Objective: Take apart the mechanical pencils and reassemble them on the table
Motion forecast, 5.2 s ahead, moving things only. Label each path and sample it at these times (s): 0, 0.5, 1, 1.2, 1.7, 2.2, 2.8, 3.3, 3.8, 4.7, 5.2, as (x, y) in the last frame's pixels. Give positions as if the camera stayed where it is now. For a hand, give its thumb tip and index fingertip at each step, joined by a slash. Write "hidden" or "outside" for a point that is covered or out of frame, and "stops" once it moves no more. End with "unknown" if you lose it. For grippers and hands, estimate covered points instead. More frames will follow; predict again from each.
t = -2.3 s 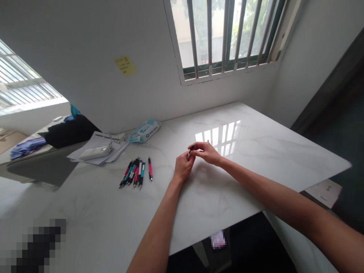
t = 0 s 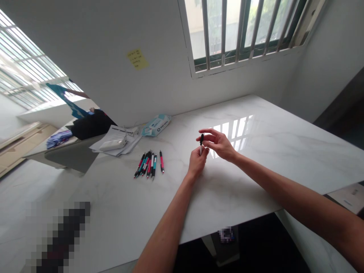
white pencil barrel with black end: (201, 149) (204, 151) (202, 150) (202, 151) (201, 150) (200, 151) (195, 150) (191, 149) (182, 148) (192, 151) (204, 150)
black pencil grip section: (202, 139) (218, 123) (223, 129) (222, 137) (222, 137) hidden hidden hidden hidden (222, 138) (222, 138)
thin pencil lead tube: hidden (206, 142) (202, 141) (203, 140) (201, 140) (198, 141) (204, 141) (208, 147) (211, 151) (232, 142) (229, 142)
left hand: (210, 146)/(203, 156) (207, 143)/(208, 156) (204, 143)/(205, 156) (204, 143)/(205, 156) (204, 143)/(205, 155) (199, 142)/(204, 153) (201, 143)/(206, 154) (203, 144)/(200, 145) (191, 142)/(190, 145) (198, 148)/(200, 149) (206, 155)/(207, 155)
right hand: (203, 143)/(199, 134) (217, 124)/(217, 116) (222, 131)/(219, 128) (221, 137)/(219, 136) (222, 135)/(220, 134) (201, 145)/(199, 144) (202, 143)/(202, 145) (203, 145)/(204, 146) (205, 149)/(206, 147) (232, 136)/(230, 137) (226, 137)/(225, 138)

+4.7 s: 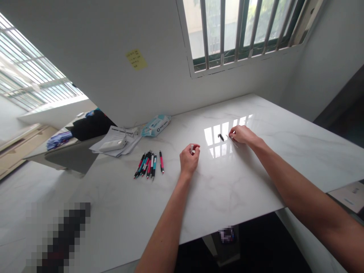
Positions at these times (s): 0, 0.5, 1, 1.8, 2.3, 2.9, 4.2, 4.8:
white pencil barrel with black end: (192, 151) (204, 150) (215, 135) (216, 136) (202, 142) (211, 139) (230, 129) (230, 136)
thin pencil lead tube: (233, 141) (229, 141) (229, 141) (228, 143) hidden hidden (226, 144) (226, 144)
left hand: (198, 148)/(200, 149) (207, 155)/(207, 154) (218, 139)/(217, 139) (219, 135)/(219, 136) (202, 138)/(201, 132) (204, 137)/(202, 136) (211, 143)/(210, 141) (212, 144)/(212, 143)
right hand: (232, 135)/(230, 137) (227, 137)/(226, 138) (228, 134)/(226, 135) (227, 139)/(226, 138) (206, 143)/(207, 140) (206, 139)/(208, 139) (232, 131)/(227, 123) (228, 133)/(227, 128)

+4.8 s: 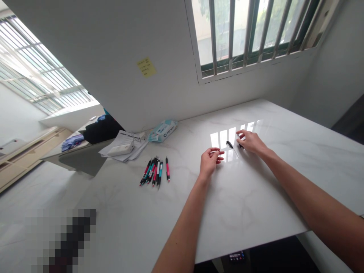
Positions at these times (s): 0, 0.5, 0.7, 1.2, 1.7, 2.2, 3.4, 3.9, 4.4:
white pencil barrel with black end: (240, 143) (239, 147) (239, 148) (236, 146) (235, 148) (234, 148) hidden hidden hidden
red pencil barrel with black end: (168, 169) (168, 169) (168, 169) (168, 169) (168, 169) hidden (210, 157) stops
black pencil grip section: (167, 161) (167, 161) (167, 161) (167, 161) (167, 161) hidden hidden hidden (213, 153)
left hand: (221, 151)/(221, 150) (228, 156)/(229, 156) (230, 152)/(232, 152) (232, 148)/(234, 147) (233, 149)/(234, 146) (173, 160)/(169, 154) (215, 156)/(217, 158) (211, 153)/(214, 158) (211, 153)/(214, 160)
right hand: (238, 139)/(236, 134) (236, 141)/(233, 141) (236, 142)/(232, 141) (234, 140)/(231, 141) (233, 140)/(231, 141) (232, 141)/(230, 142) (213, 148)/(227, 157) (212, 151)/(216, 153) (215, 150)/(215, 147)

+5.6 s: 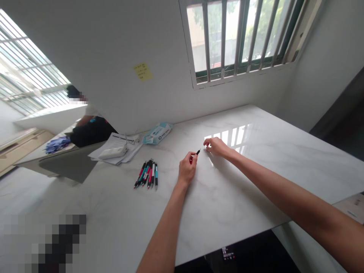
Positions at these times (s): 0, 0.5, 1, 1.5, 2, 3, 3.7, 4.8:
red pencil barrel with black end: (192, 159) (201, 158) (202, 167) (202, 163) stops
black pencil grip section: (198, 152) (206, 152) (206, 159) (206, 155) (204, 154) (204, 154) (205, 153) (218, 138)
left hand: (197, 156)/(198, 158) (204, 159)/(207, 156) (209, 171)/(209, 170) (205, 167)/(206, 168) (205, 166)/(205, 168) (206, 165)/(203, 167) (214, 164)/(206, 166) (212, 156)/(204, 165)
right hand: (209, 149)/(205, 148) (202, 160)/(216, 166) (202, 163)/(209, 170) (201, 160)/(202, 159) (202, 160)/(200, 152) (204, 159)/(200, 149) (204, 157)/(201, 150) (216, 139)/(216, 132)

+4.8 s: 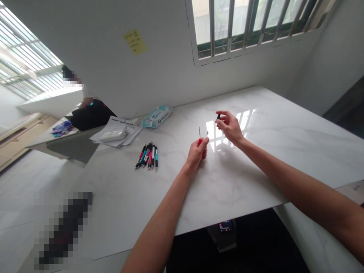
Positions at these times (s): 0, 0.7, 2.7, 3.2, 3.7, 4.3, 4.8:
red pencil barrel with black end: (200, 143) (187, 141) (313, 117) (188, 136) (203, 135) (192, 136) (185, 136)
black pencil grip section: (218, 118) (202, 152) (209, 133) stops
thin pencil lead tube: (200, 133) (183, 132) hidden (187, 125) (204, 127) (207, 135) (200, 137)
left hand: (210, 137)/(202, 148) (193, 132)/(191, 143) (279, 136)/(280, 118) (193, 132)/(195, 134) (202, 136)/(207, 141) (201, 132)/(200, 132) (193, 133)/(192, 133)
right hand: (216, 121)/(216, 114) (204, 158)/(201, 156) (213, 136)/(210, 118) (209, 138)/(205, 122) (204, 132)/(201, 134) (206, 134)/(205, 135) (207, 141)/(206, 140)

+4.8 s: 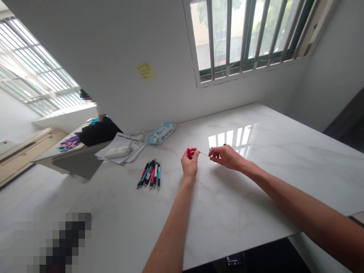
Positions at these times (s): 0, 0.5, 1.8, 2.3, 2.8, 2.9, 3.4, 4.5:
red pencil barrel with black end: (189, 153) (200, 151) (202, 144) (201, 149) (213, 147) (214, 146) (215, 135) (220, 149)
thin pencil lead tube: (204, 155) (218, 156) hidden hidden hidden hidden hidden (220, 161)
left hand: (197, 150)/(196, 150) (205, 154)/(205, 153) (203, 145)/(208, 142) (200, 145)/(199, 144) (209, 150)/(209, 150) (209, 150)/(209, 150) (207, 151)/(205, 151) (212, 157)/(213, 156)
right hand: (212, 158)/(210, 158) (218, 151)/(218, 152) (215, 151)/(211, 151) (206, 162)/(207, 154) (215, 142)/(215, 140) (216, 140)/(216, 139) (219, 140)/(221, 140) (219, 149)/(220, 148)

